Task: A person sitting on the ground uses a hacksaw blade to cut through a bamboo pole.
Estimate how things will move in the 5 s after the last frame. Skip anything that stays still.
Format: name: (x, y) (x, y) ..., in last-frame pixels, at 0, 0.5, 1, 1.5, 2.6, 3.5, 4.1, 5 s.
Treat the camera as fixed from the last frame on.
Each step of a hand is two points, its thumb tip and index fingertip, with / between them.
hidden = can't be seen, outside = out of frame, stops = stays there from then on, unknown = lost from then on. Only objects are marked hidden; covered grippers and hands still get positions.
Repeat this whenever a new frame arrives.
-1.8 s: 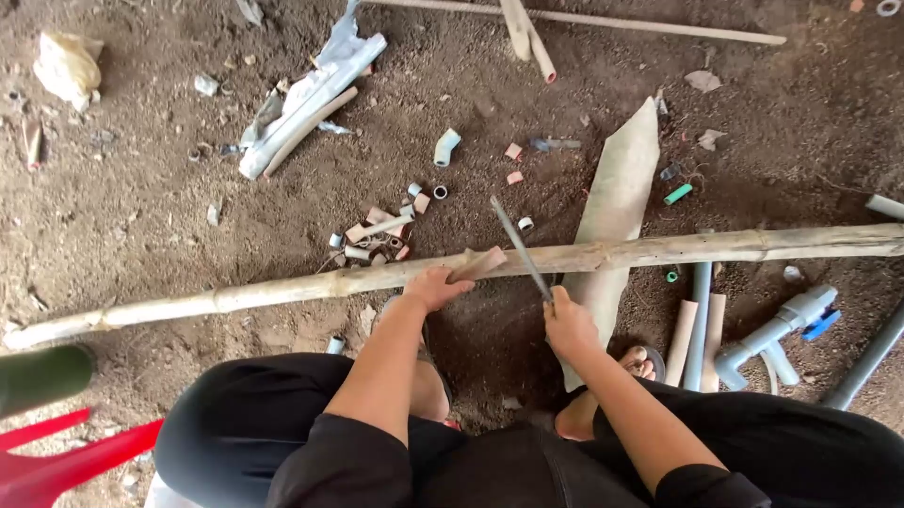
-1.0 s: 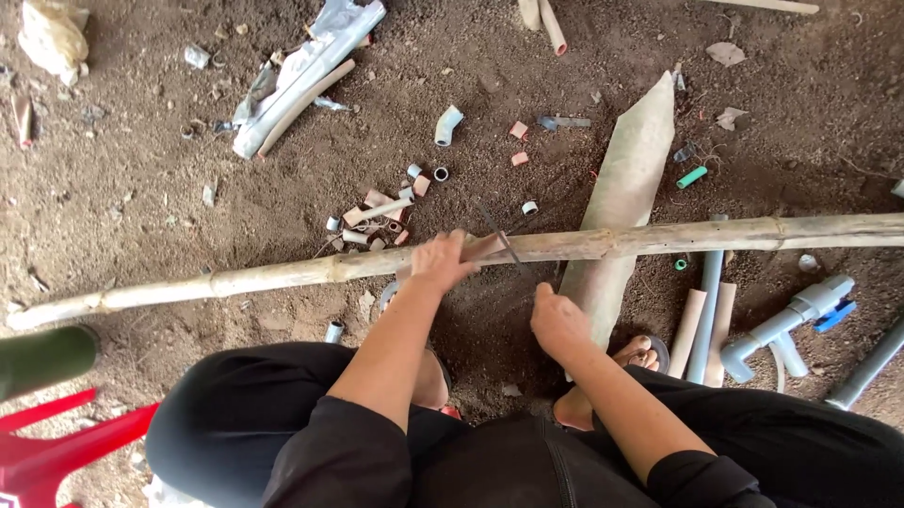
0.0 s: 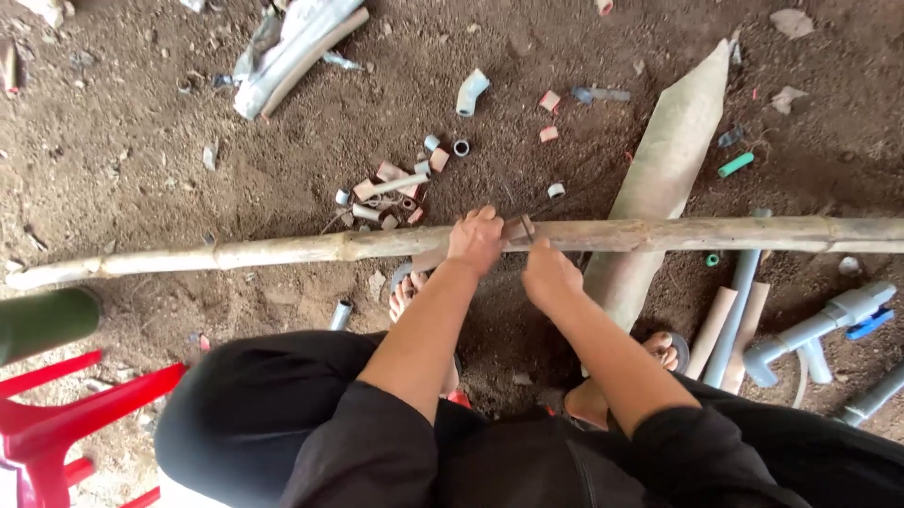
hacksaw blade: (523, 219) (528, 219) (523, 227) (520, 226) (519, 220) (516, 238) (518, 235) (513, 229)
short pinkish-beige plastic pipe: (473, 244) (470, 244) (465, 243) (466, 242) (465, 235) (455, 237) (459, 256) (455, 248)
left hand: (503, 243)/(493, 234) (500, 243)/(492, 231) (496, 240)/(495, 226) (500, 242)/(495, 229) (503, 250)/(489, 218) (482, 228)/(473, 214) (486, 243)/(483, 229) (485, 241)/(476, 230)
right hand: (539, 264)/(542, 257) (555, 268)/(555, 261) (547, 287)/(555, 288) (536, 270)/(539, 266) (546, 285)/(535, 236) (549, 307)/(535, 261) (555, 294)/(537, 253) (543, 284)/(529, 245)

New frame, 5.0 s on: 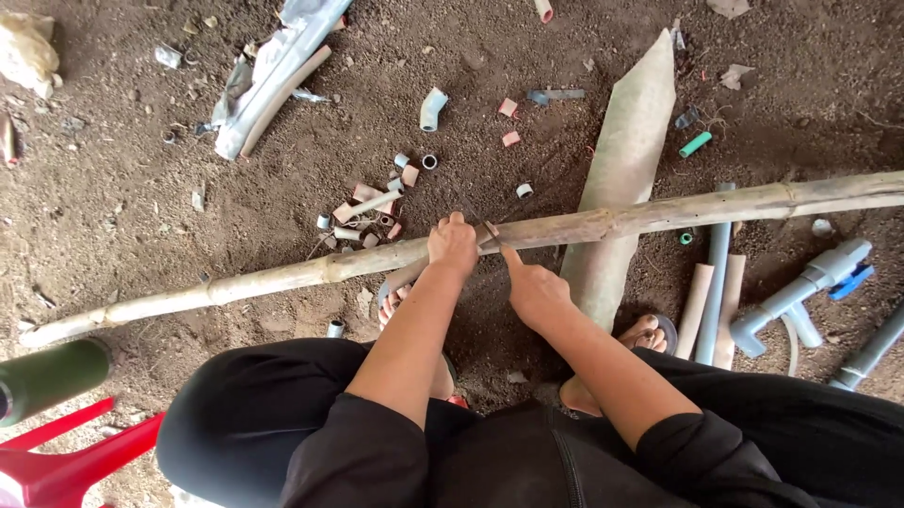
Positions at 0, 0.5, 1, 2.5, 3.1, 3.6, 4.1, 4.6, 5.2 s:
hacksaw blade: (492, 231) (490, 229) (496, 231) (501, 242) (501, 240) (486, 232) (485, 224) (479, 176) (452, 97)
right hand: (527, 281)/(510, 246) (523, 279)/(504, 241) (539, 298)/(522, 259) (548, 294)/(548, 299) (546, 293)/(546, 302) (522, 276)/(526, 286) (520, 272)/(526, 279) (529, 237)/(524, 225) (542, 231)/(522, 200)

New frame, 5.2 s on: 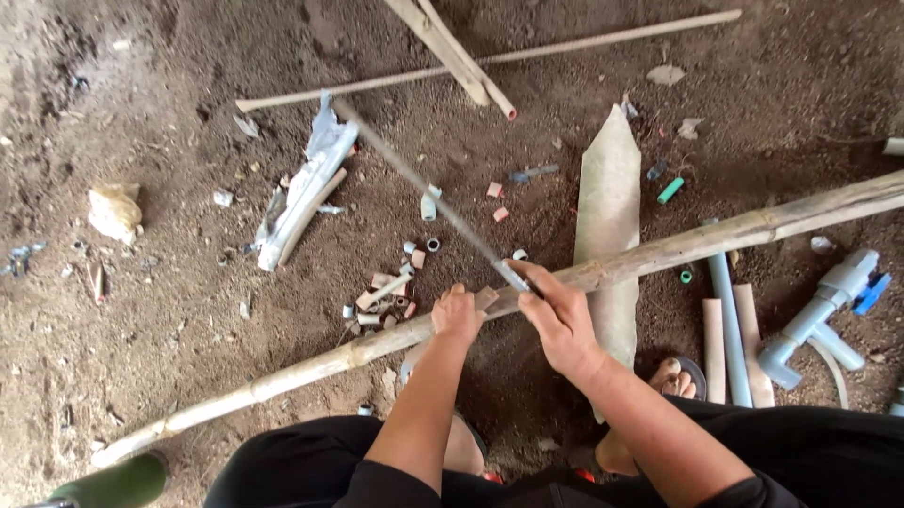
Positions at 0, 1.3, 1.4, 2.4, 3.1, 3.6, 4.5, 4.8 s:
hacksaw blade: (431, 195) (326, 331) (315, 343) (310, 390) (311, 399) (468, 102) (509, 215) (516, 255)
short pinkish-beige plastic pipe: (455, 320) (466, 385) (466, 385) (466, 385) (466, 385) (466, 385) (487, 298) (465, 302)
left hand: (479, 312)/(468, 306) (533, 347)/(526, 320) (527, 356)/(520, 329) (518, 345)/(501, 332) (515, 317)/(493, 334) (475, 285)/(475, 293) (492, 311)/(477, 291) (478, 313)/(460, 309)
right hand: (522, 292)/(502, 268) (503, 364)/(468, 339) (499, 375)/(466, 347) (506, 370)/(496, 352) (507, 377)/(488, 341) (545, 242)/(519, 261) (537, 285)/(538, 302) (553, 310)/(560, 314)

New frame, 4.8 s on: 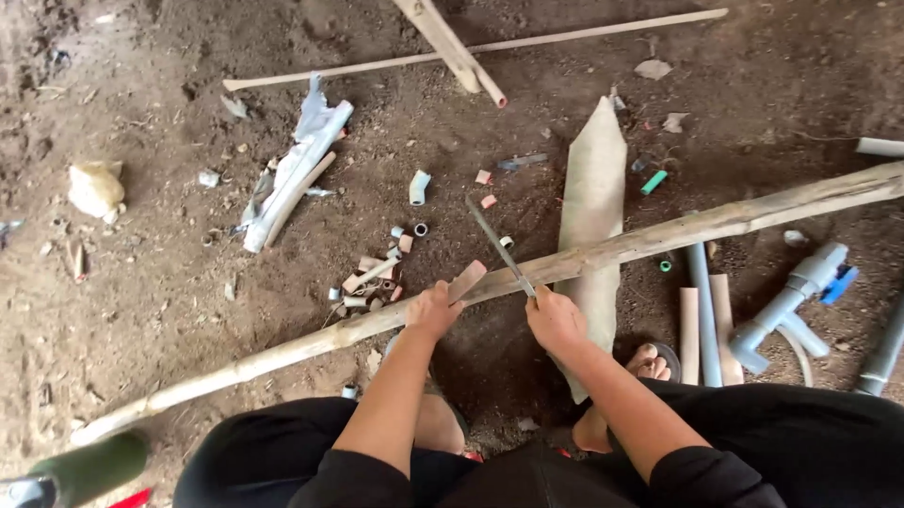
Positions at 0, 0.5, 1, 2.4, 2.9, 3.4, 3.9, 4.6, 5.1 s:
hacksaw blade: (500, 247) (474, 275) (483, 289) (456, 242) (485, 289) (479, 290) (474, 284) (487, 290) (494, 300)
short pinkish-beige plastic pipe: (446, 298) (435, 305) (428, 306) (405, 312) (400, 319) (392, 318) (395, 319) (395, 329) (387, 327)
left hand: (461, 305)/(442, 300) (461, 313)/(445, 301) (455, 317)/(447, 312) (445, 321)/(446, 321) stops
right hand: (535, 304)/(542, 308) (518, 318)/(529, 325) (527, 329)/(534, 338) (498, 295)/(511, 301) (529, 337)/(547, 344) (521, 335)/(528, 346) (513, 332)/(519, 336) (537, 344)/(555, 354) (547, 359)/(566, 371)

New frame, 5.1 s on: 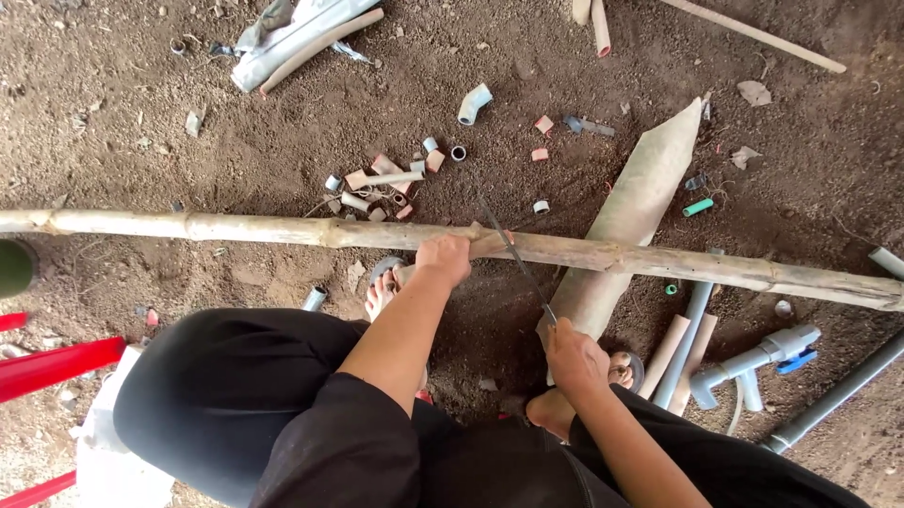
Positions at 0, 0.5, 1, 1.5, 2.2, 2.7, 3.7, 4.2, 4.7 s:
hacksaw blade: (516, 254) (489, 189) (516, 252) (512, 250) (517, 258) (499, 222) (516, 259) (488, 185) (512, 234)
right hand: (549, 328)/(562, 344) (513, 249)/(521, 259) (546, 318)/(560, 333) (536, 307)/(545, 320) (548, 321)/(560, 338) (517, 264)/(523, 275) (547, 331)/(554, 341) (515, 250)/(519, 253) (548, 312)/(551, 324)

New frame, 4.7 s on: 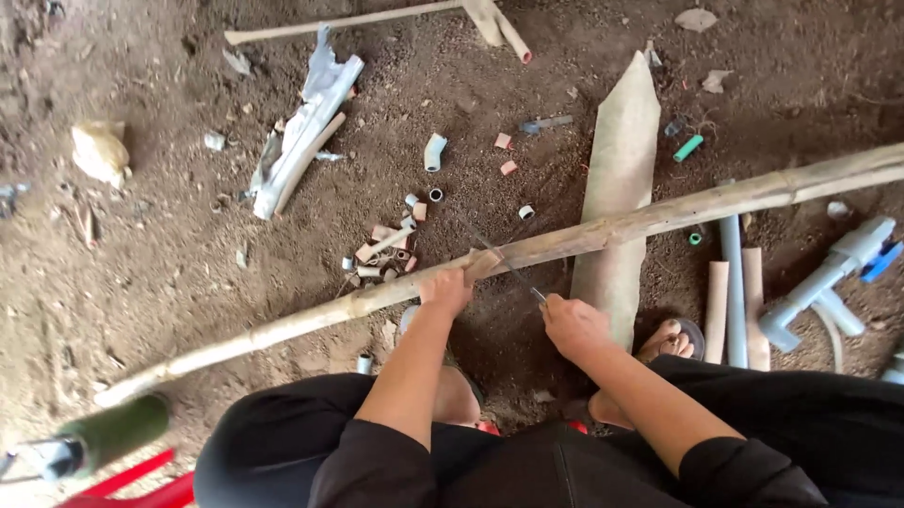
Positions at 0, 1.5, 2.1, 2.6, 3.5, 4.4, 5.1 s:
hacksaw blade: (500, 257) (471, 229) (493, 268) (457, 230) (496, 256) (497, 262) (483, 213)
left hand: (466, 291)/(456, 289) (453, 289)/(450, 290) (452, 295)/(451, 297) (451, 296)/(451, 289) (459, 272)/(457, 277) (450, 283)/(448, 281) (449, 279)/(446, 282)
right hand: (560, 319)/(567, 330) (532, 291)/(536, 304) (546, 324)/(552, 335) (522, 290)/(523, 304) (536, 299)/(549, 315) (549, 320)/(561, 325) (525, 270)/(539, 282)

